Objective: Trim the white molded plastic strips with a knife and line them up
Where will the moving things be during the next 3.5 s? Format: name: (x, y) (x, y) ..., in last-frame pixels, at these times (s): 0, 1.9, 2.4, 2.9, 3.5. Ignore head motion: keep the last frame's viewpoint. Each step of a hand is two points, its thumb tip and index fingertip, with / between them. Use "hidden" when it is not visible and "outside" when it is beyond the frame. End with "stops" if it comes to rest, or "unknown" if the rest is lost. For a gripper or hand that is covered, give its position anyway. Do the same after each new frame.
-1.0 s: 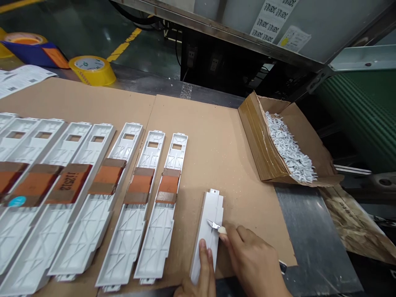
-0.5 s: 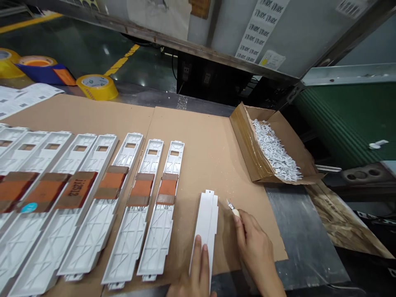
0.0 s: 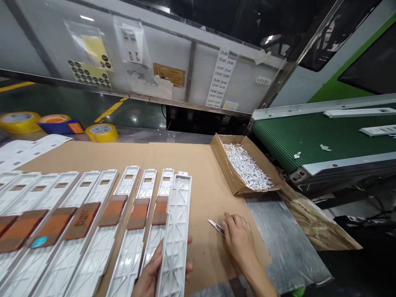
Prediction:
utility knife: (219, 229) hidden hidden hidden outside

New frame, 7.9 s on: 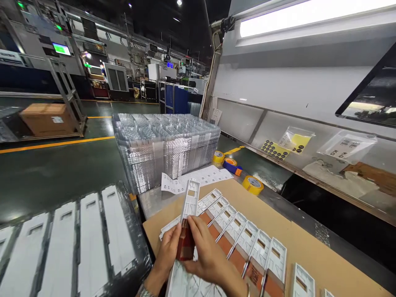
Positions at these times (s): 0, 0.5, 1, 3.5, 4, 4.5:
ribbed white plastic strip: (185, 239) (187, 247) (178, 249) (192, 214) stops
taped red-brown block: (186, 242) (188, 265) (177, 255) (198, 205) stops
left hand: (181, 223)/(190, 225) (188, 261)/(193, 236) (175, 265)/(179, 242) (180, 238)/(179, 228) outside outside/(145, 289)
right hand: (189, 260)/(187, 218) (197, 225)/(193, 214) (193, 225)/(182, 223) unknown

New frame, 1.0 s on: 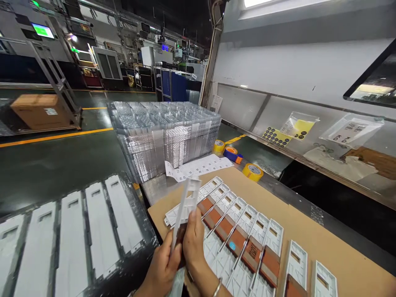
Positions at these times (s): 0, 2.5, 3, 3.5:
ribbed white plastic strip: (183, 231) (194, 199) stops
ribbed white plastic strip: (178, 211) hidden outside outside
taped red-brown block: (181, 236) (200, 192) stops
left hand: (180, 244)/(183, 224) (184, 221)/(183, 212) outside outside/(154, 264)

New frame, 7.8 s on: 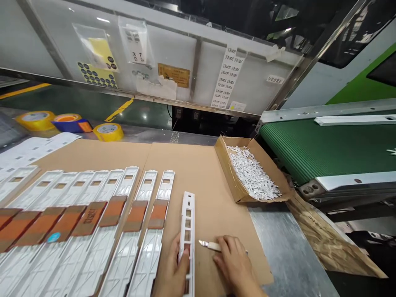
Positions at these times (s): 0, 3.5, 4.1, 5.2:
utility knife: (213, 246) (207, 232) (206, 225) (224, 224)
white strip with square holes: (187, 241) (193, 240) (193, 241) (192, 248)
left hand: (182, 248)/(181, 231) (199, 259)/(197, 245) (200, 260)/(197, 246) (192, 271)/(202, 255)
right hand: (218, 251)/(215, 242) (215, 236)/(209, 226) (214, 223)/(209, 220) (227, 227)/(220, 220)

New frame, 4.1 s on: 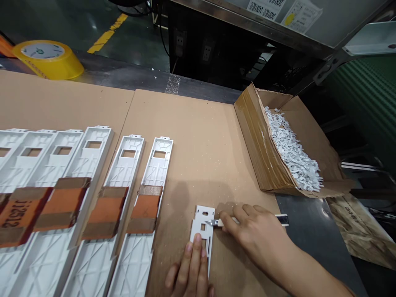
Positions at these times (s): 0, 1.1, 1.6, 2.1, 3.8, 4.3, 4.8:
utility knife: (220, 223) (251, 228) (237, 234) (222, 240) (214, 185) (210, 167) (235, 207)
white strip with square holes: (201, 243) (199, 252) (265, 276) (193, 256) hidden hidden (199, 262)
left hand: (212, 277)/(207, 251) (199, 282)/(215, 267) outside/(236, 276) outside/(200, 280) unknown
right hand: (233, 221)/(226, 217) (258, 238)/(244, 222) unknown

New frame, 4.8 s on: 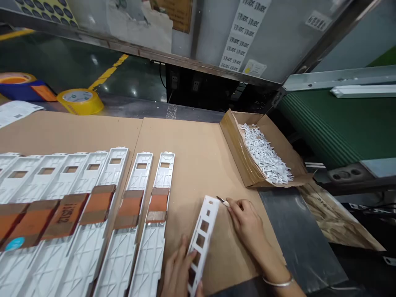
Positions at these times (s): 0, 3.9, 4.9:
utility knife: (226, 204) hidden (239, 230)
left hand: (189, 275)/(193, 251) (218, 232)/(206, 205) outside

